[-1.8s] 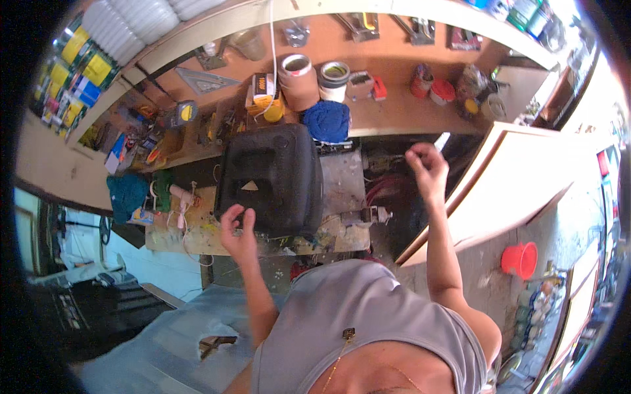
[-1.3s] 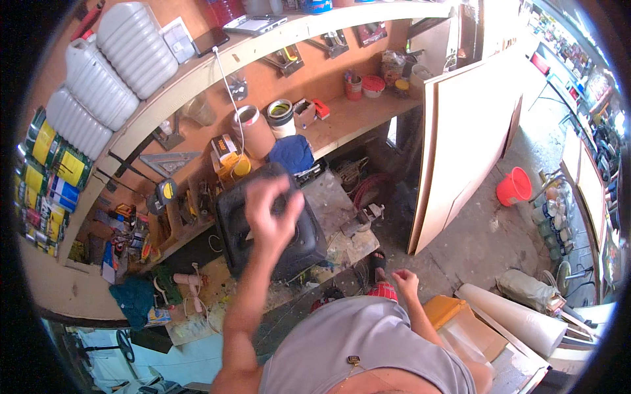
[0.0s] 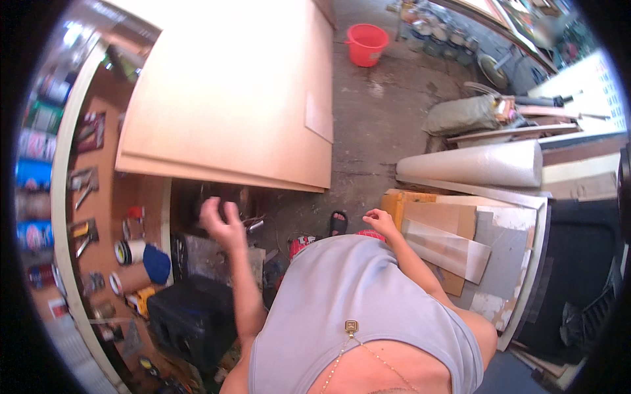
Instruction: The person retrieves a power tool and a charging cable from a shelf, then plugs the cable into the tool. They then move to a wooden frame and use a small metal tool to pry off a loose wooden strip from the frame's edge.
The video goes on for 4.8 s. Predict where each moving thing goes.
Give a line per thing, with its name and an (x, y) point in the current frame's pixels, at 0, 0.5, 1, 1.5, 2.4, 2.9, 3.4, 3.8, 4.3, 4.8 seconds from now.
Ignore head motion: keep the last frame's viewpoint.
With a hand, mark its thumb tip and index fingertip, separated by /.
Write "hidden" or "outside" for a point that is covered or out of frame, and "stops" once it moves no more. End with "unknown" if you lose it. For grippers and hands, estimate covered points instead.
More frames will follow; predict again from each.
left hand: (227, 207)/(215, 203) (298, 188)/(293, 190) (321, 90)/(318, 95) (308, 70)/(306, 77) (299, 11)/(298, 17) outside outside outside outside outside
right hand: (365, 218)/(368, 215) (394, 192)/(397, 192) (415, 120)/(414, 124) (404, 62)/(405, 66) (364, 4)/(366, 8) outside outside outside outside outside

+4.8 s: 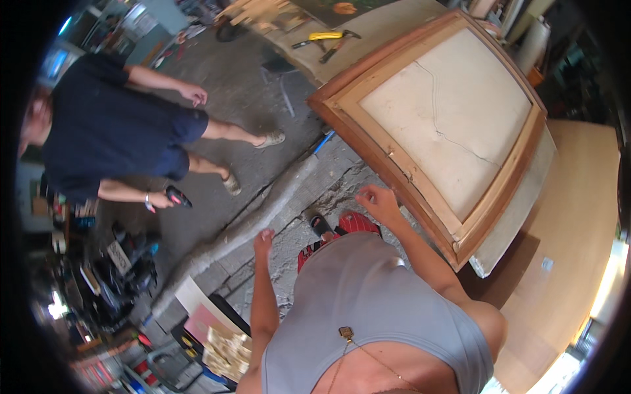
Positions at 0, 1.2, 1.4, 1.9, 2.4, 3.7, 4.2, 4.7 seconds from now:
small metal pliers: (301, 44) (320, 51) (317, 44) (338, 69) (341, 154) (375, 163) (378, 153) (404, 178)
left hand: (270, 232)/(269, 232) (317, 52)/(323, 50) (317, 47)/(322, 43) (341, 65)/(345, 59) (332, 147)/(341, 138) (392, 143)/(397, 134) (405, 151)/(387, 152) (414, 162)/(400, 157)
right hand: (359, 198)/(363, 193) (361, 158)/(363, 165) (367, 153)/(370, 158) (333, 102)/(340, 107) (343, 167)/(331, 165) (378, 179)/(365, 179) (381, 171)/(364, 175) (405, 196)/(388, 189)

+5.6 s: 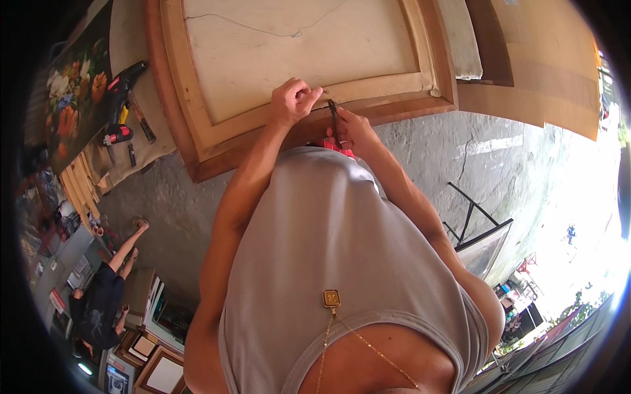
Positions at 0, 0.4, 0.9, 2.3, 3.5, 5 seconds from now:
small metal pliers: (334, 119) (335, 121) (336, 125) (338, 122) (333, 120) (381, 171)
left hand: (319, 89)/(304, 95) (321, 89)/(306, 95) (321, 90)/(308, 95) (324, 92)/(312, 96) (325, 91)/(315, 88) (400, 154)/(380, 161)
right hand: (340, 109)/(333, 124) (340, 112)/(333, 127) (341, 116)/(335, 133) (344, 111)/(334, 124) (340, 110)/(332, 130) (380, 174)/(369, 182)

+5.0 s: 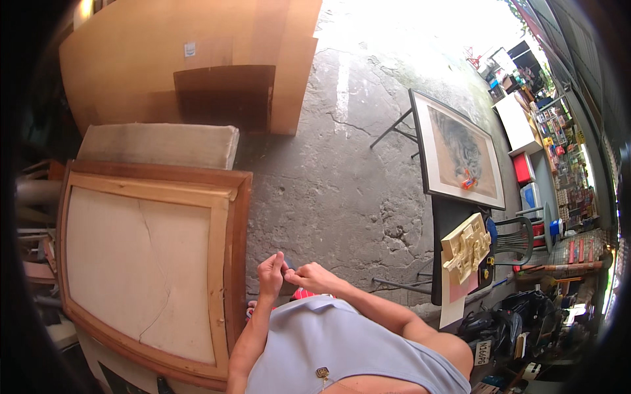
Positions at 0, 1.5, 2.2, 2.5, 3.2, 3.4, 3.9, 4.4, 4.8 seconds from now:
small metal pliers: (289, 273) (358, 311) (357, 311) (353, 293) (320, 237) (306, 236) (295, 234) (295, 238) (297, 239)
left hand: (277, 253)/(282, 268) (217, 266)/(221, 262) (240, 274)/(245, 275) (292, 267)/(293, 269) (232, 339)/(224, 341) (237, 368)/(229, 378) (242, 372)/(236, 379) stops
right hand: (287, 277)/(299, 283) (360, 307)/(357, 316) (359, 306)/(356, 315) (353, 290)/(353, 300) (315, 233)/(324, 240) (300, 233)/(311, 237) (290, 232)/(301, 235) stops

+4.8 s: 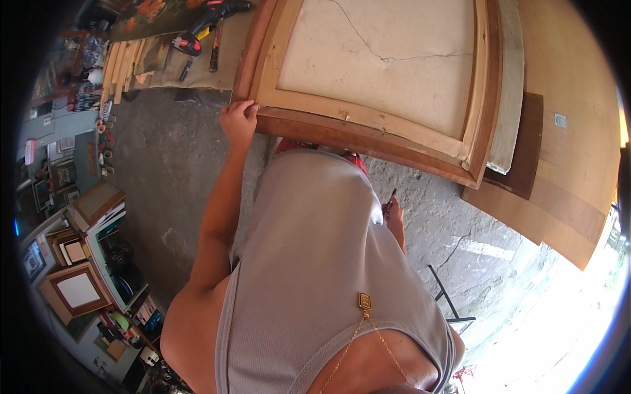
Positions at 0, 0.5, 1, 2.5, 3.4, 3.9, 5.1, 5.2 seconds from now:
thin tan wooden strip: hidden hidden hidden (257, 85) (253, 102) (252, 100) (258, 48) (255, 37)
left hand: (255, 108)/(250, 102) (258, 112)/(247, 99) (251, 107)/(249, 93) (252, 97)/(249, 97) (250, 101)/(251, 98) (254, 94)/(249, 91) (244, 63)/(245, 51) (240, 55)/(240, 43)

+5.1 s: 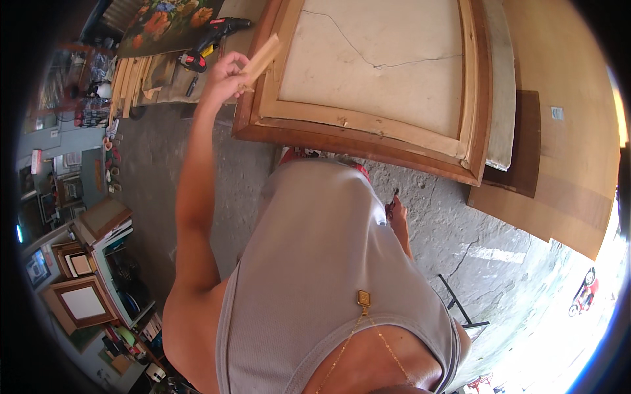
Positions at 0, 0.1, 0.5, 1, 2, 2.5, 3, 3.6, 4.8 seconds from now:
small metal pliers: (394, 199) (394, 200) (392, 201) (393, 225) (392, 211) stops
thin tan wooden strip: (259, 61) (256, 51) (261, 60) (257, 57) (255, 56) (250, 61) (253, 58) (265, 51) (268, 40)
left hand: (247, 75)/(247, 64) (243, 67)/(243, 56) (252, 78)/(248, 60) (253, 70)/(254, 68) (257, 63)/(259, 66) (256, 67)/(257, 70) (262, 71)/(258, 72) (267, 59)/(267, 68) (268, 46)/(265, 54)
right hand: (396, 195)/(392, 207) (395, 196)/(391, 207) (393, 199)/(390, 210) (395, 219)/(391, 231) (395, 207)/(389, 217) stops

